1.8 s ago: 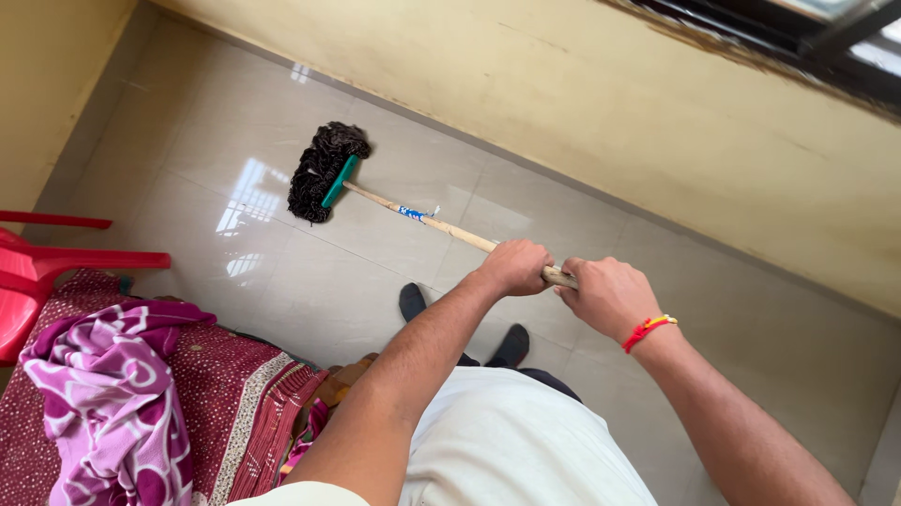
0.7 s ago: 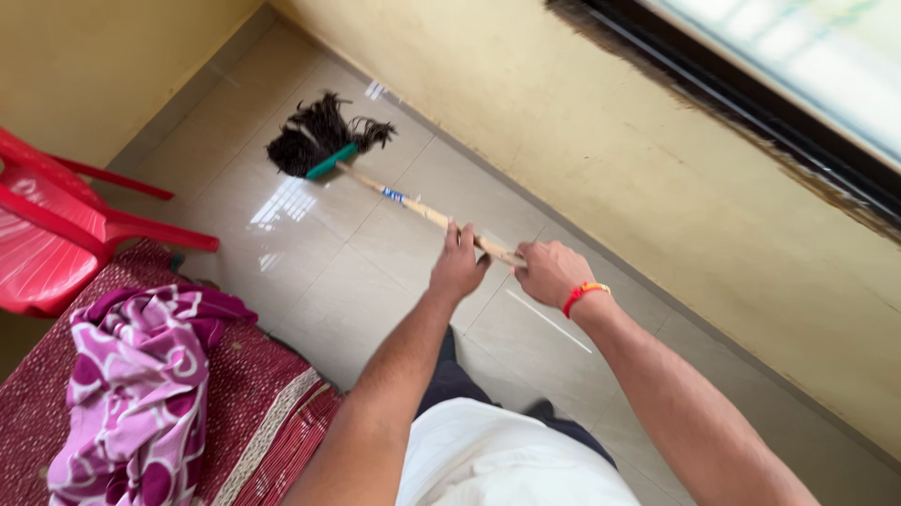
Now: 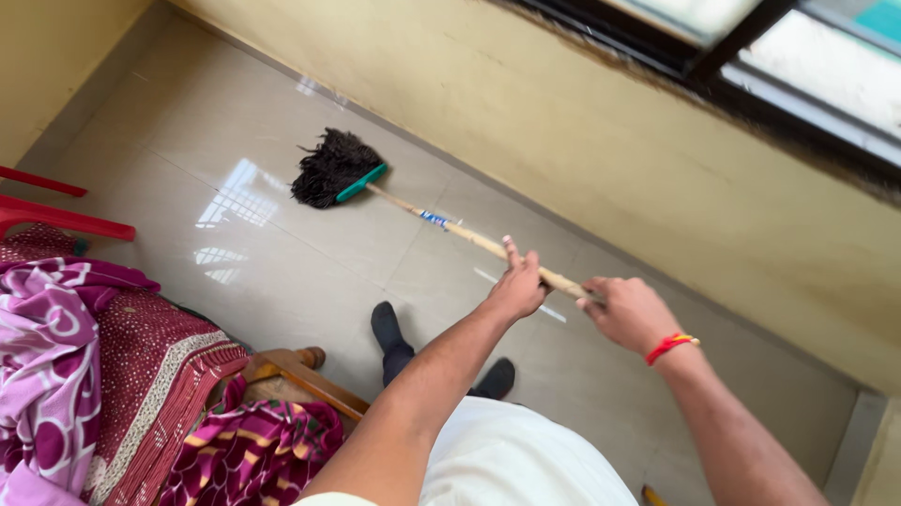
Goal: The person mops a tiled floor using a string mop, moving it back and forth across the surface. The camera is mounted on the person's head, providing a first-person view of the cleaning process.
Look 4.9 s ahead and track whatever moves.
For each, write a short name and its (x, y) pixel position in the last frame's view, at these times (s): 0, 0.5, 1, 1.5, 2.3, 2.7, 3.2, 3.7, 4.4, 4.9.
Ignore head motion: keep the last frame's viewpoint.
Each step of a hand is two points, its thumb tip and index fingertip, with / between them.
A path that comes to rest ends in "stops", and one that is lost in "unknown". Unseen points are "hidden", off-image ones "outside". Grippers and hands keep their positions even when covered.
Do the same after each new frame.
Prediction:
string mop with wooden handle: (434, 219) (486, 232) (421, 182) (291, 86) (264, 87) (358, 184) (389, 212) (356, 175) (157, 71) (190, 113)
left hand: (549, 288)/(532, 263) (594, 311)/(571, 285) (513, 252)/(508, 227) (401, 166)/(399, 153) (373, 149)/(371, 138) (498, 254)/(492, 248) (510, 276)/(505, 274) (474, 250)/(473, 251) (266, 124)/(263, 110) (315, 174)/(311, 153)
right hand: (581, 303)/(585, 289) (629, 333)/(631, 318) (538, 258)/(547, 261) (394, 160)/(403, 156) (371, 141)/(382, 138) (505, 251)/(500, 237) (512, 278)/(519, 270) (479, 248)/(486, 244) (244, 111)/(255, 117) (294, 164)/(307, 166)

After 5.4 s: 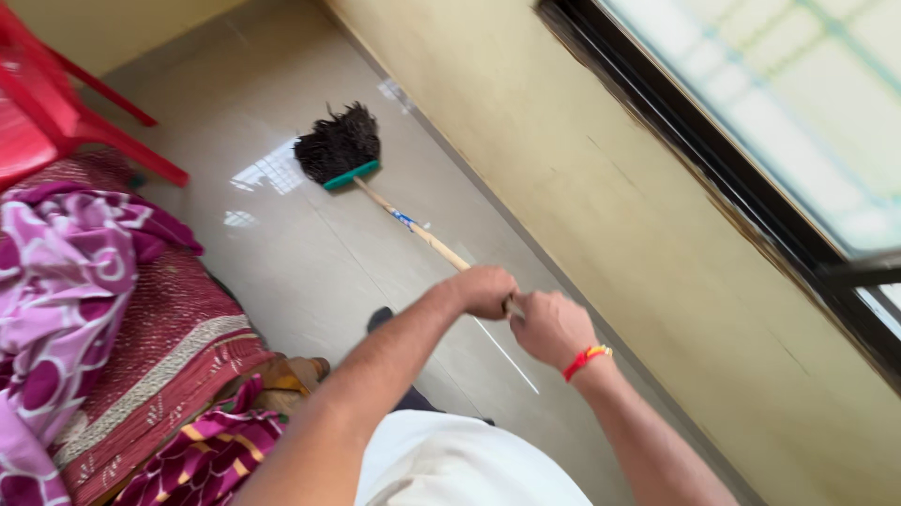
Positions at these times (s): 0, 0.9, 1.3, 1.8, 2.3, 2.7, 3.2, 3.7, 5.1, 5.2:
string mop with wooden handle: (403, 218) (329, 129) (322, 114) (376, 214) (441, 288) (449, 265) (421, 225) (383, 185) (470, 262) (463, 256)
left hand: (506, 310)/(506, 306) (409, 211)/(404, 204) (368, 186)/(369, 184) (468, 290)/(463, 276) (512, 366)/(511, 356) (518, 348)/(508, 334) (472, 298)/(470, 288) (423, 247)/(425, 246) (538, 354)/(532, 337) (531, 346)/(524, 330)
right hand: (518, 316)/(522, 314) (403, 188)/(401, 197) (361, 178)/(359, 176) (483, 302)/(485, 304) (557, 394)/(558, 379) (551, 370)/(558, 368) (503, 317)/(513, 322) (456, 267)/(466, 280) (598, 379)/(607, 391) (591, 369)/(598, 381)

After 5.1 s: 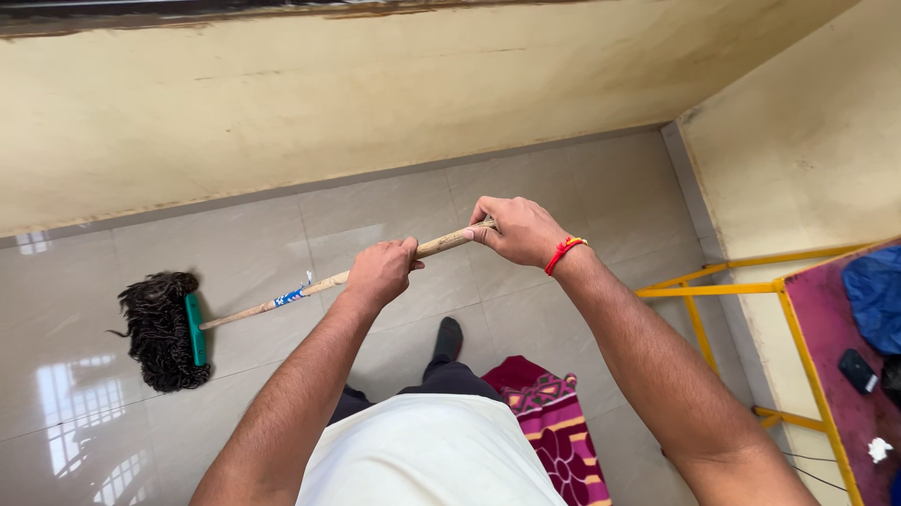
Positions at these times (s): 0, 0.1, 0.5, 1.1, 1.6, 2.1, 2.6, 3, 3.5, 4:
string mop with wooden handle: (287, 298) (277, 302) (178, 342) (131, 351) (310, 294) (361, 278) (324, 285) (209, 364) (64, 419) (232, 343)
left hand: (423, 261)/(405, 258) (413, 263)/(395, 261) (317, 291)/(305, 291) (248, 320)/(249, 312) (412, 254)/(414, 249) (469, 240)/(456, 237) (441, 237)/(431, 236) (350, 325)/(348, 322) (210, 381)/(216, 368) (356, 288)/(356, 286)
right hand: (464, 232)/(479, 227) (452, 233)/(468, 229) (344, 270)/(356, 257) (284, 296)/(287, 287) (483, 213)/(481, 205) (536, 193)/(536, 192) (506, 189)/(503, 185) (407, 305)/(412, 293) (258, 381)/(281, 372) (423, 263)/(428, 261)

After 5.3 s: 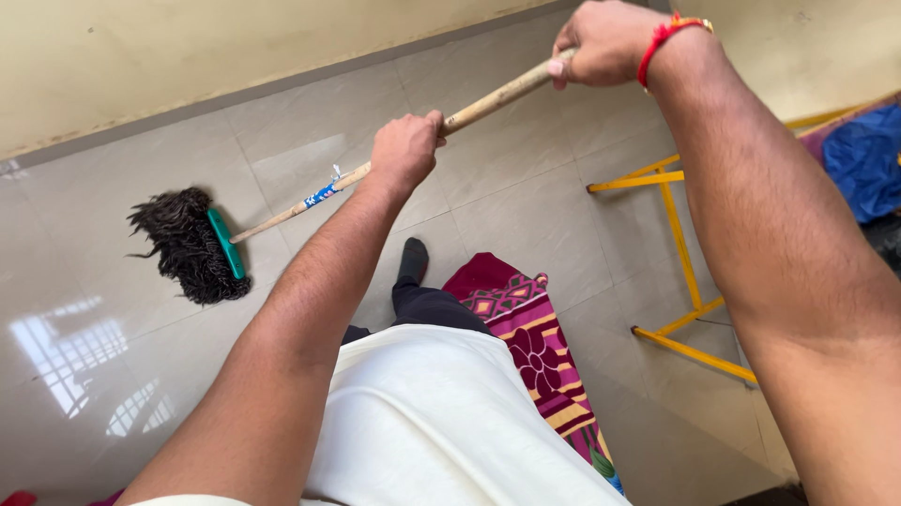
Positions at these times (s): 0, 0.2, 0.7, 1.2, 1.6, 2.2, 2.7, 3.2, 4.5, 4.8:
string mop with wooden handle: (321, 195) (291, 204) (115, 312) outside outside outside (82, 389) (126, 357) outside outside
left hand: (441, 136)/(434, 133) (418, 149)/(414, 144) (252, 248)/(258, 237) (104, 335)/(91, 326) (85, 345)/(74, 337) (106, 341)/(97, 333) (236, 290)/(211, 282) (269, 264)/(263, 255) (82, 358)/(6, 337) (156, 285)/(143, 257)
right hand: (556, 69)/(561, 72) (529, 86)/(533, 88) (326, 218)/(337, 205) (106, 347)/(141, 322) (71, 358)/(107, 330) (84, 355)/(125, 328) (252, 322)/(285, 297) (287, 276)/(303, 260) (11, 367)/(37, 340) (152, 289)/(171, 264)

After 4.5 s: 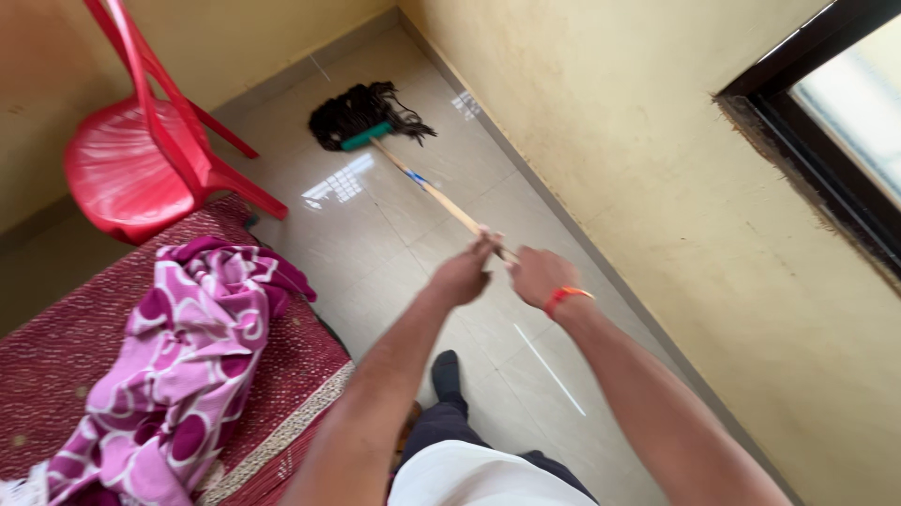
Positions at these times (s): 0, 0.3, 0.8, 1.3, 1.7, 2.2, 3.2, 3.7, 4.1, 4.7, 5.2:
string mop with wooden handle: (418, 179) (467, 236) (593, 364) (608, 383) (558, 300) (467, 167) (513, 216) (603, 331) (602, 323) (520, 204) (453, 93)
left hand: (485, 276)/(496, 235) (564, 318)/(580, 305) (715, 492)/(741, 468) outside (631, 408)/(636, 396) (508, 264)/(521, 256) (592, 323)/(604, 303) (683, 482)/(700, 458) (661, 454)/(674, 437) (579, 316)/(590, 296) (483, 206)/(501, 165)
right hand: (511, 263)/(523, 267) (597, 339)/(605, 338) outside outside (665, 436)/(669, 437) (527, 277)/(535, 285) (625, 333)/(629, 340) outside (710, 486)/(711, 480) (608, 324)/(616, 324) (502, 179)/(510, 189)

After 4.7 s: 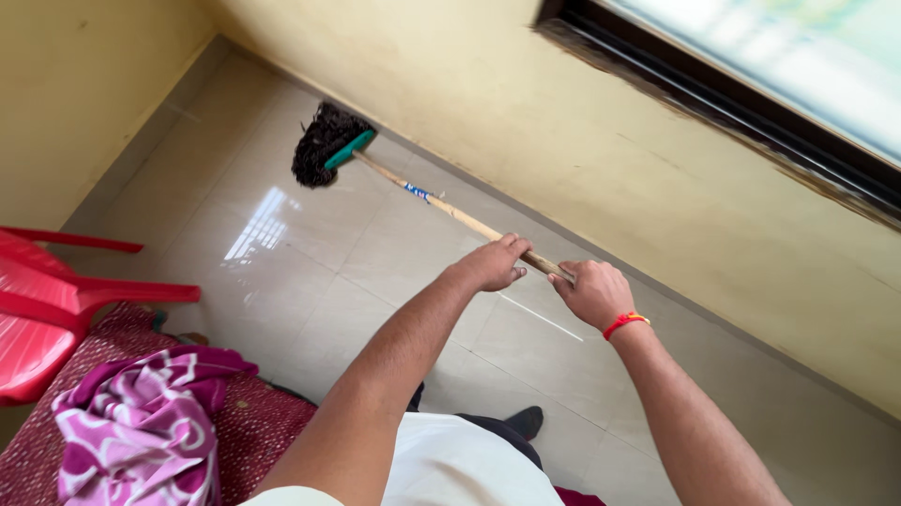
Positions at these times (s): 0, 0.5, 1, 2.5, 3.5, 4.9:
string mop with wooden handle: (417, 191) (292, 106) (296, 138) (541, 278) (385, 224) (550, 281)
left hand: (525, 272)/(529, 246) (384, 207)/(382, 156) (393, 212)/(400, 183) (648, 305)/(638, 297) (450, 281)/(450, 273) (650, 349)/(651, 338)
right hand: (549, 275)/(559, 269) (388, 174)/(402, 179) (399, 207)/(415, 214) (722, 320)/(721, 317) (490, 313)/(500, 309) (728, 373)/(725, 360)

